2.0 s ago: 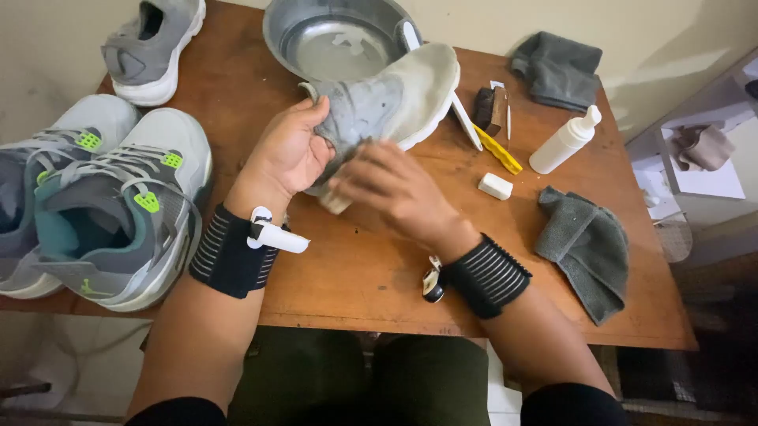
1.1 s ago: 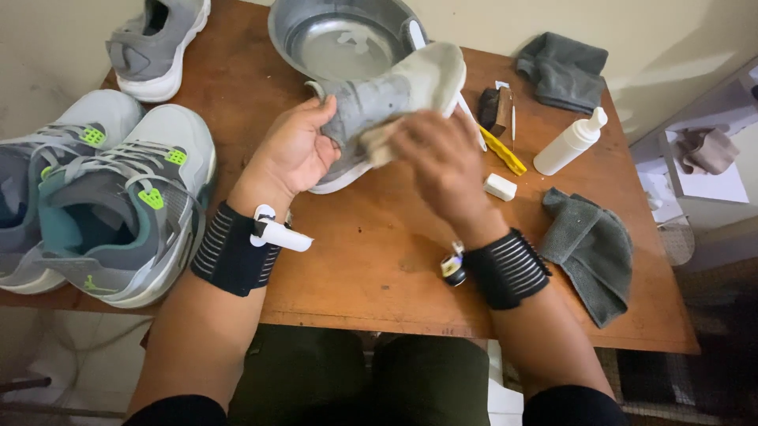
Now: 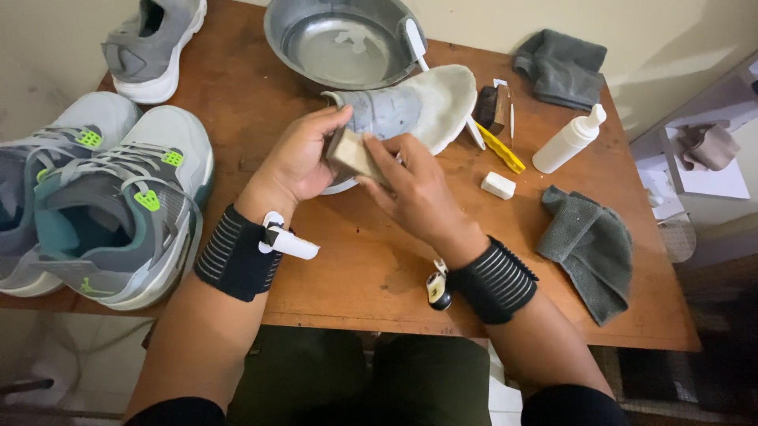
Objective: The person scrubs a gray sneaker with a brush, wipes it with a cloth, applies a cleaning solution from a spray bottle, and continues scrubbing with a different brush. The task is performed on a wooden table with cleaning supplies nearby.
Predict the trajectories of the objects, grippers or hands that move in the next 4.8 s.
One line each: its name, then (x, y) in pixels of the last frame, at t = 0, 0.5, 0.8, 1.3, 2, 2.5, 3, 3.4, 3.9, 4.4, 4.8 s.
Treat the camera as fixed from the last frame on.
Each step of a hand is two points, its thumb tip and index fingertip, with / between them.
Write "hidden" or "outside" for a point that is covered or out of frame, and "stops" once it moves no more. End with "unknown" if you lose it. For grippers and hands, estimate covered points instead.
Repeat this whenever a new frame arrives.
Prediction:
gray sneaker with white sole: (391, 121) (390, 132) (393, 122) (394, 138) (394, 147) (391, 146) (396, 133) (392, 147) stops
light wooden block brush: (355, 154) (420, 114) (352, 180) (411, 129) (430, 117) (414, 128) (361, 185) (421, 124) (418, 125) (385, 157) (383, 162)
left hand: (351, 110)/(354, 121) (364, 114)/(363, 120) (359, 112)/(359, 123) (365, 120)/(368, 127) (381, 123)/(373, 138) (376, 128)/(351, 145) (367, 129)/(354, 147) (382, 129)/(361, 142) (367, 135)/(356, 145) (360, 141)/(348, 150) (375, 119)/(391, 136)
right hand: (363, 177)/(366, 139) (427, 127)/(433, 101) (371, 168)/(354, 164) (433, 127)/(418, 116) (453, 112)/(442, 98) (433, 119)/(418, 108) (374, 167)/(353, 164) (441, 116)/(433, 104) (442, 119)/(432, 103) (406, 143)/(382, 140) (393, 147)/(374, 146)

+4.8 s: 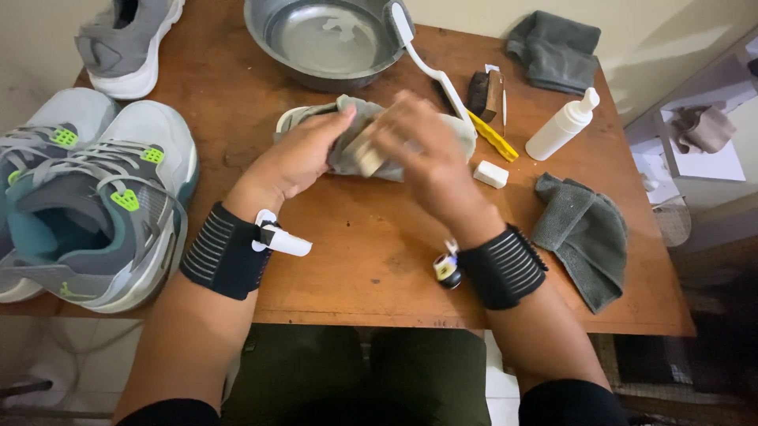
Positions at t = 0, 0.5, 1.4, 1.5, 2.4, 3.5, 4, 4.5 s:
light wooden block brush: (370, 154) (401, 118) (356, 158) (341, 175) (392, 113) (366, 128) (368, 129) (410, 105)
left hand: (360, 109)/(379, 126) (349, 119)/(347, 132) (351, 112)/(364, 126) (345, 105)/(372, 130) (304, 99)/(368, 147) (305, 81)/(390, 129) (308, 81)/(394, 131) (304, 84)/(386, 137)
right hand: (379, 138)/(360, 138) (424, 112)/(414, 96) (369, 150)/(351, 141) (354, 165)/(338, 156) (415, 111)/(403, 92) (376, 127)/(367, 105) (380, 140)/(374, 106) (427, 116)/(421, 85)

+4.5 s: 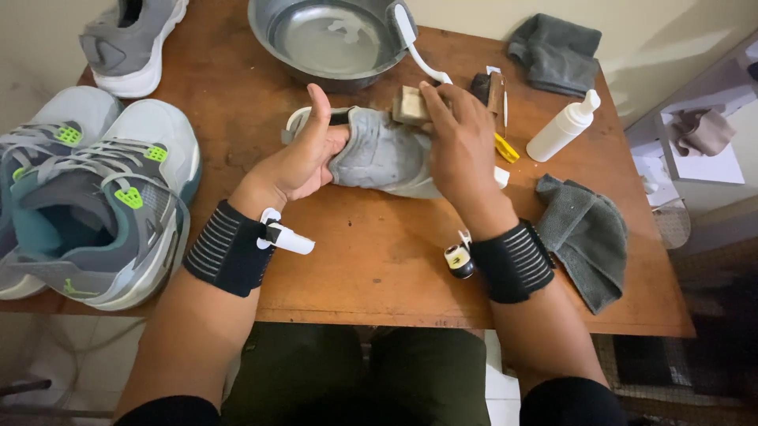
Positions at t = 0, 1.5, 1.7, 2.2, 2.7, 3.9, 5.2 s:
gray sneaker with white sole: (384, 151) (382, 150) (384, 151) (379, 148) (379, 144) (377, 134) (374, 129)
light wooden block brush: (412, 105) (403, 109) (414, 107) (418, 109) (369, 143) (377, 130) (413, 117)
left hand: (308, 83)/(389, 137) (310, 86)/(382, 129) (314, 88)/(386, 138) (312, 92)/(391, 155) (317, 85)/(388, 127) (298, 78)/(395, 107) (281, 66)/(388, 92)
right hand: (430, 116)/(424, 86) (422, 122)/(413, 88) (433, 114)/(424, 83) (457, 122)/(429, 88) (388, 135)/(369, 125) (398, 135)/(383, 112) (449, 130)/(423, 99)

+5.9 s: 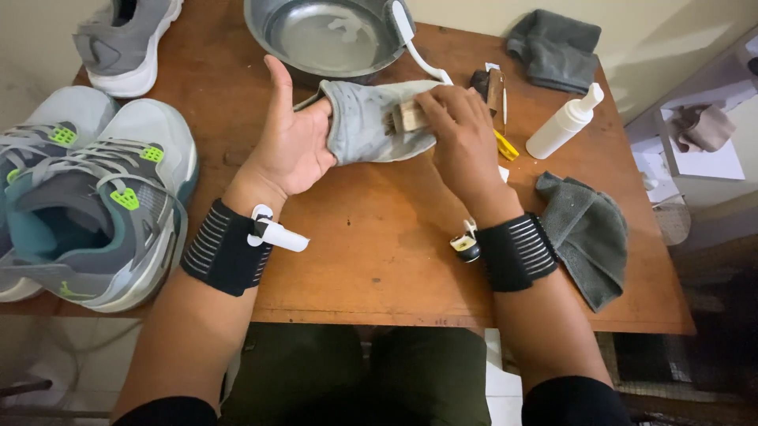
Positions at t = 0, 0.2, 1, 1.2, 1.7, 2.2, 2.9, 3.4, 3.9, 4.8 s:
gray sneaker with white sole: (370, 123) (369, 122) (368, 128) (368, 128) (370, 134) (374, 138) (373, 137) (375, 136) (374, 134) (372, 121)
light wooden block brush: (411, 116) (375, 142) (375, 124) (372, 122) (385, 115) (419, 99) (414, 94) (381, 124) (411, 116) (365, 143)
left hand: (266, 60)/(378, 81) (265, 63)/(379, 89) (282, 69)/(389, 98) (283, 70)/(388, 99) (304, 82)/(396, 109) (305, 87)/(397, 124) (308, 88)/(396, 131) (288, 70)/(393, 106) (363, 128)/(359, 97) (351, 111)/(325, 127)
right hand: (445, 114)/(422, 98) (401, 137)/(376, 123) (395, 143)/(388, 107) (396, 142)/(385, 104) (400, 135)/(398, 99) (440, 114)/(438, 82) (431, 110)/(434, 78) (404, 136)/(391, 105) (422, 130)/(420, 103) (377, 146)/(367, 123)

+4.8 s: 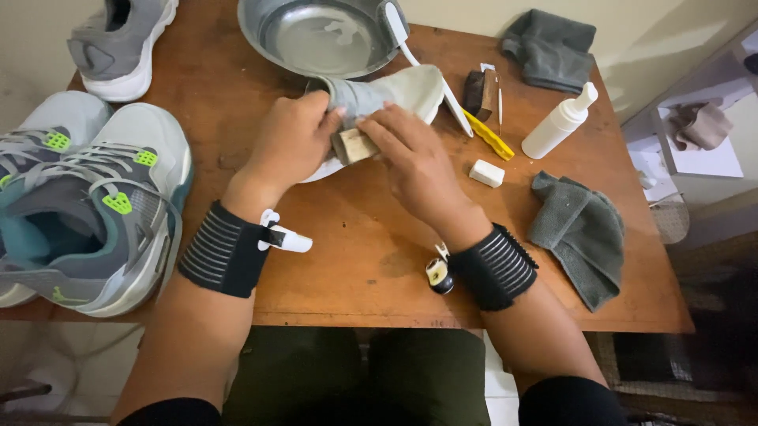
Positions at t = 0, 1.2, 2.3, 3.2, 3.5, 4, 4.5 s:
gray sneaker with white sole: (365, 121) (371, 155) (363, 145) (360, 144) (363, 141) (359, 137) (359, 136)
light wooden block brush: (358, 143) (351, 157) (367, 141) (393, 130) (362, 159) (391, 129) (363, 148)
left hand: (343, 112)/(318, 128) (345, 120)/(345, 132) (334, 175)/(360, 126) (316, 157)/(349, 118) (321, 149)/(346, 113) (320, 146)/(341, 109) (333, 124)/(342, 113)
right hand: (370, 146)/(359, 123) (370, 149)/(350, 138) (377, 146)/(371, 120) (409, 120)/(393, 112) (378, 147)/(360, 142) (406, 126)/(394, 111) (377, 140)/(363, 132)

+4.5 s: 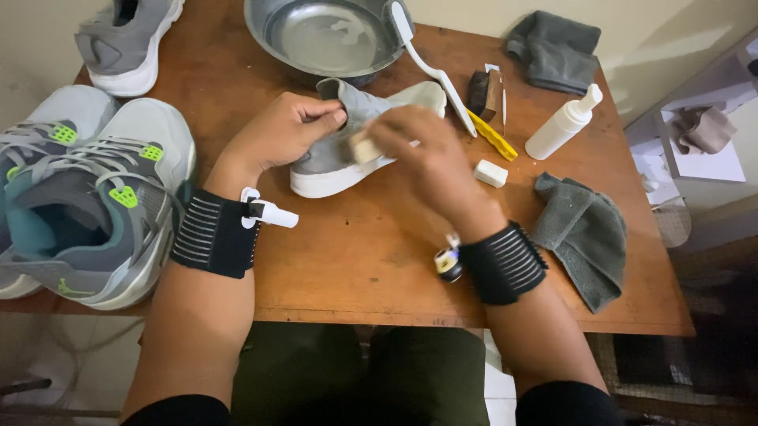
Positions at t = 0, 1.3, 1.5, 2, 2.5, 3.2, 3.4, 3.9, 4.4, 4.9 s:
light wooden block brush: (367, 147) (339, 181) (391, 127) (337, 152) (316, 178) (315, 177) (362, 129) (336, 181) (368, 162) (406, 134)
left hand: (337, 122)/(346, 112) (334, 99)/(328, 134) (333, 98)/(329, 134) (326, 88)/(340, 121) (331, 88)/(342, 135) (328, 88)/(342, 118) (326, 86)/(341, 113) (334, 98)/(349, 121) (340, 104)/(342, 138) (337, 103)/(339, 136)
right hand: (381, 138)/(368, 131) (345, 174)/(333, 168) (412, 124)/(398, 112) (361, 149)/(342, 138) (335, 179)/(321, 166) (345, 175)/(323, 166) (380, 136)/(371, 116) (344, 177)/(335, 168) (377, 158)/(366, 146) (426, 126)/(409, 122)

